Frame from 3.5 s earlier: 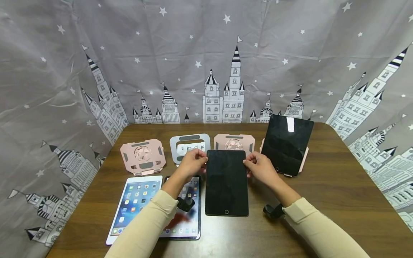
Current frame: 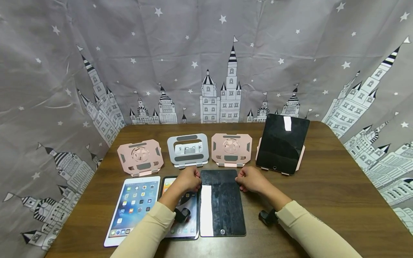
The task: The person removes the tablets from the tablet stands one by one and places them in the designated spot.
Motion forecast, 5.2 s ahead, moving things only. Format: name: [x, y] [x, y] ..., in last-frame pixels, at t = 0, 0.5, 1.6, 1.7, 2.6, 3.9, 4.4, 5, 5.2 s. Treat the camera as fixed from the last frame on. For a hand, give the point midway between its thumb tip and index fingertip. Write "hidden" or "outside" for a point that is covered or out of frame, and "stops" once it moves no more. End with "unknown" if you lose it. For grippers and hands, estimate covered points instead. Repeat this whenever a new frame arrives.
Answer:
black tablet: [221, 201] [221, 202] [221, 203] [221, 203] [227, 209] stops
left hand: [199, 182] [199, 182] [201, 182] [201, 182] [224, 167] [265, 120] [267, 122] stops
right hand: [239, 182] [239, 182] [239, 182] [239, 182] [259, 173] [314, 139] [309, 131] stops

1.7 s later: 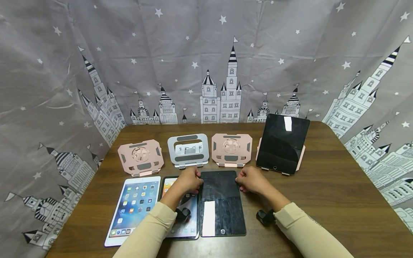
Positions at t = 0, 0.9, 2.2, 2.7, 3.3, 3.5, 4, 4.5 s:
black tablet: [221, 202] [227, 208] stops
left hand: [202, 182] [224, 167] [265, 120] [268, 122] [269, 122] [269, 123] [268, 124] [264, 124]
right hand: [239, 182] [259, 173] [314, 138] [309, 131] stops

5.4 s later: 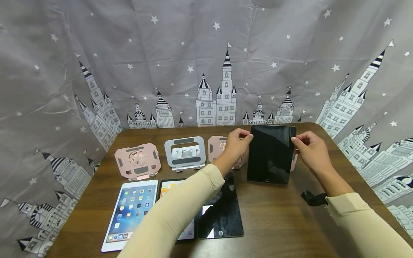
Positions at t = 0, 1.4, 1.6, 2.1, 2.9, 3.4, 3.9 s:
black tablet: [271, 154] [263, 185] [262, 188] [262, 196] [262, 203] stops
left hand: [253, 135] [242, 164] [242, 167] [239, 176] [237, 184] stops
right hand: [296, 138] [281, 164] [280, 168] [277, 175] [276, 183] stops

